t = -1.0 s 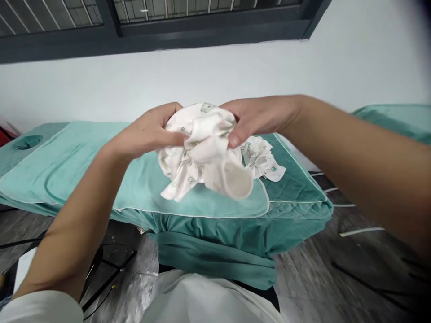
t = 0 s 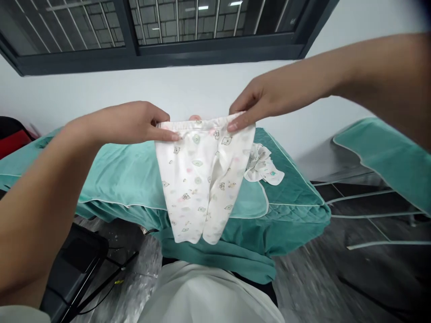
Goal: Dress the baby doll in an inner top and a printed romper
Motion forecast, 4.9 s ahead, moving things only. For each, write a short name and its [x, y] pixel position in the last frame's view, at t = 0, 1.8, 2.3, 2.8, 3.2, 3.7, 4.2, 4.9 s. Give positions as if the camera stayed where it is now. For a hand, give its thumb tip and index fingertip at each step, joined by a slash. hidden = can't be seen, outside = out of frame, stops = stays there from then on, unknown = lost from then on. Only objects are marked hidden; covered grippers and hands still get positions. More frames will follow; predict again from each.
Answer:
baby doll: [195, 118] [193, 136] [156, 134] [147, 138] stops
white baby pants with pastel print: [202, 172] [171, 169] [171, 169] [171, 169] [171, 169] [206, 147] [203, 144] [189, 152]
cream baby top with pastel print: [216, 145] [216, 145] [216, 145] [216, 145] [198, 147] [210, 142] [230, 157] [199, 141]
left hand: [179, 138]/[153, 137] [189, 131]/[190, 136] [149, 134]/[152, 139] [139, 141]/[140, 148] [169, 159]/[165, 158] [198, 146]/[201, 144] [199, 135]/[199, 125] [197, 143]/[191, 125]

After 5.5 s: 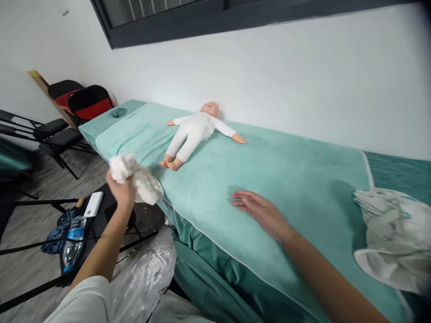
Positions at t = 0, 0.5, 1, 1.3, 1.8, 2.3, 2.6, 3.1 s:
cream baby top with pastel print: [137, 178] [102, 206] [109, 209] [112, 211] stops
white baby top with teal print: [394, 220] [394, 220] [394, 220] [394, 220] [404, 223] [289, 169] [281, 167] [287, 174]
white baby pants with teal print: [401, 260] [401, 260] [401, 260] [401, 260] [417, 261] [288, 191] [277, 185] [337, 179]
left hand: [133, 173]/[118, 167] [107, 207]/[91, 206] unknown
right hand: [242, 196]/[236, 193] [253, 199]/[247, 197] [253, 198]/[246, 197] [255, 204]/[249, 202] [396, 234]/outside [307, 170]/[321, 155] [289, 171]/[308, 154] [368, 166]/[370, 165]

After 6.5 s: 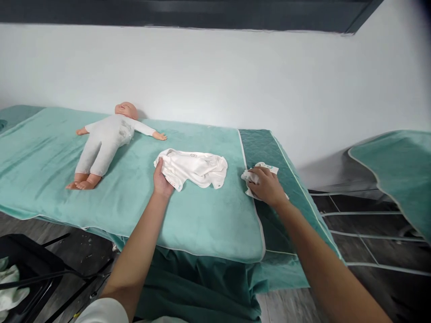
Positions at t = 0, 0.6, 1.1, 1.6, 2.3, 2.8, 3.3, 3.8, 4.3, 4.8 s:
white baby top with teal print: [193, 169] [191, 169] [184, 169] [184, 162] [188, 177] [186, 176] [191, 164] [192, 159] [189, 161] [188, 162]
white baby pants with teal print: [263, 181] [273, 186] stops
left hand: [162, 157]/[169, 153] [157, 149]/[170, 152] [171, 163]/[166, 154] [137, 148]/[142, 138] [144, 155]/[147, 149] [169, 164]/[167, 157] [175, 150]/[173, 140] [178, 144]/[173, 136] [180, 151]/[174, 147] [175, 183]/[175, 184]
right hand: [251, 182]/[248, 172] [245, 176]/[242, 161] [184, 149]/[182, 150] [225, 145]/[216, 145] [230, 156]/[221, 148] [196, 164]/[200, 157] [203, 155]/[210, 142] [204, 149]/[211, 134] [197, 153]/[197, 149] [198, 179]/[202, 187]

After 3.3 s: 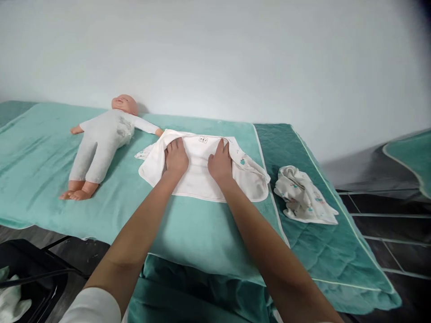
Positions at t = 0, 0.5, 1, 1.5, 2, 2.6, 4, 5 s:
left hand: [181, 150]/[179, 139] [184, 143]/[178, 134] [187, 152]/[180, 146] [183, 192]/[183, 192] [147, 154]/[143, 149] [155, 151]/[160, 145] stops
right hand: [214, 156]/[222, 140] [215, 149]/[223, 131] [208, 154]/[206, 149] [210, 186]/[214, 194] [180, 161]/[183, 151] [173, 157]/[179, 147] [260, 154]/[266, 154] [228, 162]/[230, 150]

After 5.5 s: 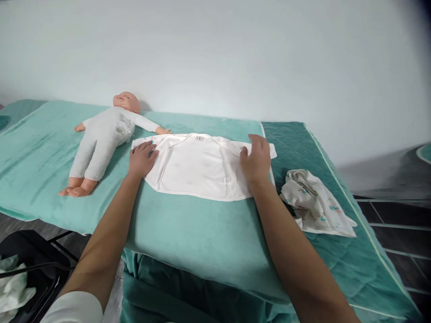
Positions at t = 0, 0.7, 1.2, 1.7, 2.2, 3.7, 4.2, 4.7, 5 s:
baby doll: [110, 127] [110, 127] [110, 127] [113, 133] [120, 120] [205, 144] [206, 145] [209, 149] [210, 149]
white baby top with teal print: [198, 166] [198, 167] [195, 169] [181, 172] [181, 172] [174, 171] [169, 169] stops
left hand: [157, 151]/[157, 146] [173, 165]/[177, 159] [171, 169]/[175, 160] [91, 145]/[90, 139] [93, 128]/[106, 129] [170, 148]/[171, 146] [156, 143]/[156, 145] [167, 139]/[169, 145] [166, 143]/[165, 144]
right hand: [244, 148]/[244, 136] [216, 162]/[217, 150] [205, 158]/[207, 149] [128, 115]/[143, 108] [126, 92]/[145, 86] [164, 138]/[169, 133] [162, 143]/[175, 144] [173, 137]/[174, 138] [175, 139]/[176, 134]

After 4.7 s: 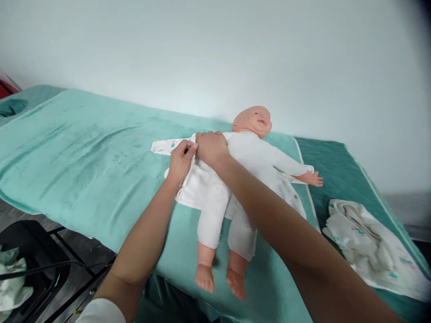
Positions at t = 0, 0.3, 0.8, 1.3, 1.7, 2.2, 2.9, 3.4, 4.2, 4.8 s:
baby doll: [241, 161] [243, 162] [234, 166] [243, 164] [235, 163] [233, 165] [233, 165] [234, 165] [237, 165] [231, 153]
white baby top with teal print: [192, 179] [192, 180] [194, 178] [201, 177] [201, 172] [218, 183] [216, 160] [222, 165] [220, 174] [215, 151]
left hand: [196, 145]/[196, 151] [191, 149]/[190, 149] [203, 152]/[203, 155] [212, 142]/[208, 150] [224, 132]/[220, 140] [250, 144]/[250, 147] [227, 189]/[223, 170] [236, 201]/[235, 201] [244, 129]/[246, 135] [275, 167]/[283, 159]
right hand: [200, 143]/[198, 143] [202, 145]/[202, 139] [230, 143]/[232, 132] unknown

